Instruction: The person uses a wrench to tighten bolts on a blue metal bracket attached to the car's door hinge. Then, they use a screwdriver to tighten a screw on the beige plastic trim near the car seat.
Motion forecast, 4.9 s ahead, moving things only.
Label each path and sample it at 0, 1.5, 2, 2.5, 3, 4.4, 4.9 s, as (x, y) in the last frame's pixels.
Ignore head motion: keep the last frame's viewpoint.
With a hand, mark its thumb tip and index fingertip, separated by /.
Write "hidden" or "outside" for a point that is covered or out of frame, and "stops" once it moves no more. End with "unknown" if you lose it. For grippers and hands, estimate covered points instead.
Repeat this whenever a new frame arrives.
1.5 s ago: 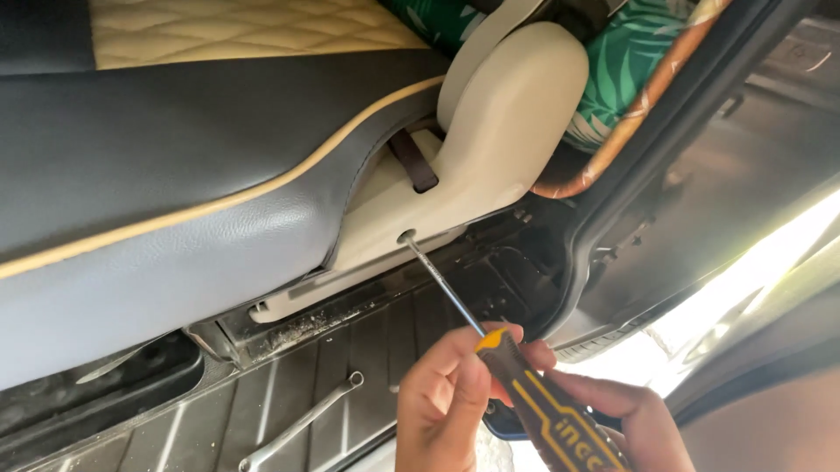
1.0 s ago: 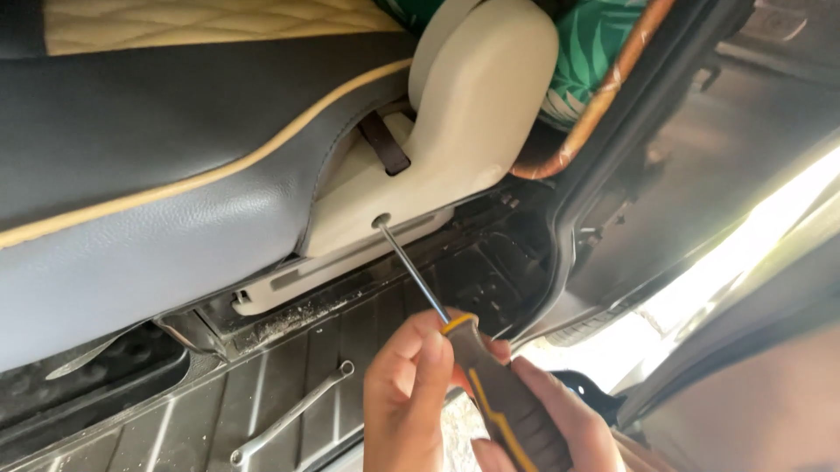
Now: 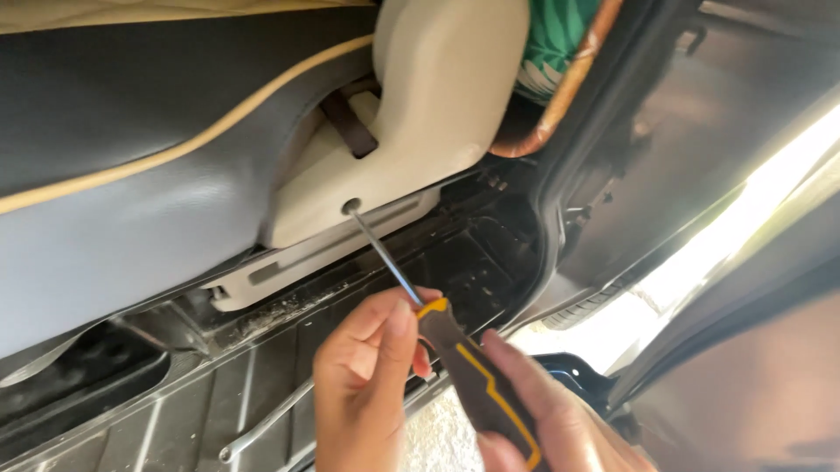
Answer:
black and yellow screwdriver: (451, 344) (448, 344) (430, 353) (440, 354) (449, 354) (433, 349) (444, 331)
left hand: (401, 309)/(438, 303) (406, 301)/(441, 308) (391, 317)/(430, 302) (395, 322)/(431, 283) (397, 326)/(442, 283) (388, 319)/(445, 291) (409, 315)/(463, 294)
right hand: (483, 424)/(485, 341) (472, 379)/(446, 325) (449, 397)/(437, 337) (481, 409)/(450, 350) (491, 389)/(450, 353) unknown

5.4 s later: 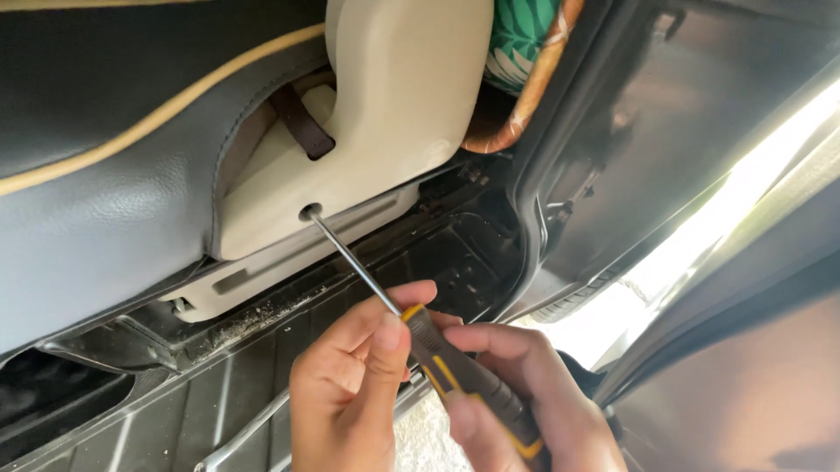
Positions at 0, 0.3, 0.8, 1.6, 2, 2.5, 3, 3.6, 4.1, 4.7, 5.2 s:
black and yellow screwdriver: (434, 347) (414, 350) (419, 352) (414, 353) (416, 357) (424, 365) (406, 367) (399, 372) (403, 379) (400, 370) (420, 367)
left hand: (395, 320)/(437, 296) (372, 333)/(432, 292) (362, 334)/(411, 310) (370, 332)/(431, 286) (366, 330)/(444, 279) (382, 324)/(439, 285) (378, 331)/(436, 275) (341, 308)/(409, 270) (354, 324)/(423, 290) (355, 312)/(432, 282) (384, 325)/(448, 316)
right hand: (448, 396)/(451, 343) (443, 404)/(431, 342) (484, 430)/(432, 349) (434, 419)/(421, 357) (448, 438)/(432, 359) (408, 405)/(418, 386) (393, 413)/(423, 382) (408, 445)/(410, 362) (404, 443)/(410, 381) (397, 421)/(406, 359) (421, 442)/(415, 338)

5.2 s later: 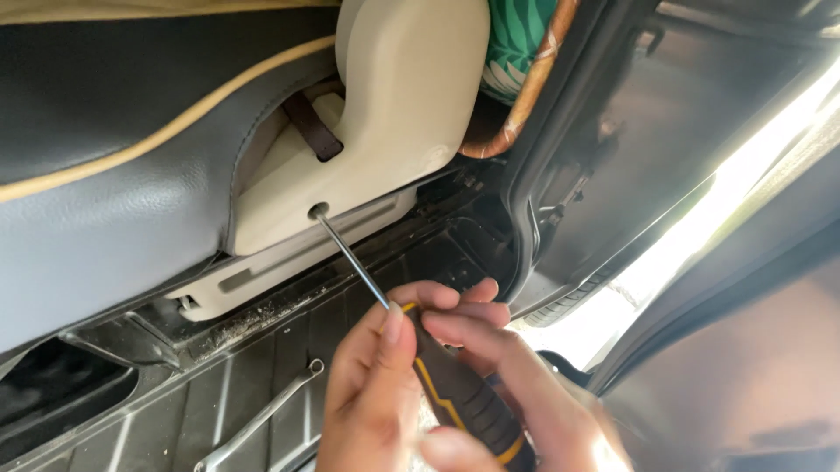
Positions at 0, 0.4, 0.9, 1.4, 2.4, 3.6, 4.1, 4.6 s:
black and yellow screwdriver: (429, 353) (401, 337) (408, 355) (384, 365) (392, 370) (403, 363) (401, 359) (402, 356)
left hand: (395, 314)/(453, 307) (372, 319)/(444, 275) (351, 291)/(412, 283) (348, 296)/(393, 289) (373, 301)/(410, 270) (380, 307)/(410, 265) (379, 312)/(407, 269) (377, 316)/(456, 287)
right hand: (432, 417)/(423, 327) (384, 398)/(395, 328) (421, 409)/(421, 344) (353, 428)/(392, 352) (372, 412)/(401, 326) (397, 418)/(418, 338) (394, 423)/(420, 337) (401, 373)/(410, 315)

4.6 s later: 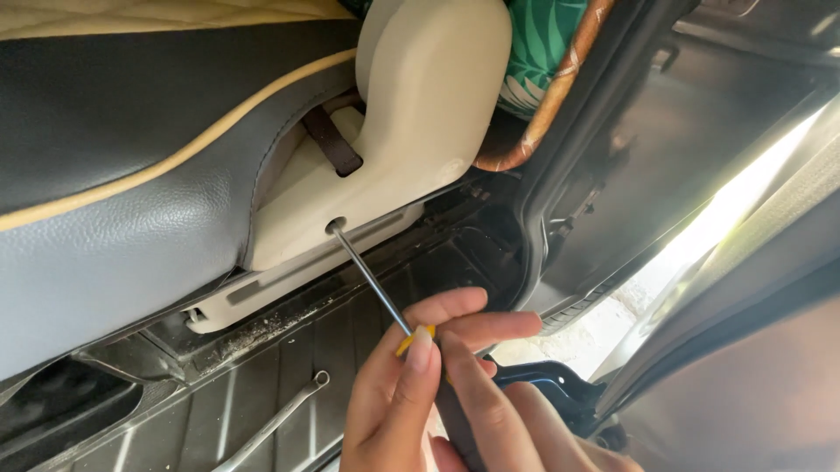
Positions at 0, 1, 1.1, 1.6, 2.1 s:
black and yellow screwdriver: (441, 378) (441, 385) (446, 390) (433, 421) (432, 414)
left hand: (415, 337)/(490, 304) (391, 361)/(462, 338) (410, 355)/(482, 337) (398, 380)/(478, 367) (393, 377)/(476, 368)
right hand: (445, 397)/(447, 335) (436, 464)/(430, 349) outside/(444, 343) outside/(427, 372) outside/(437, 370)

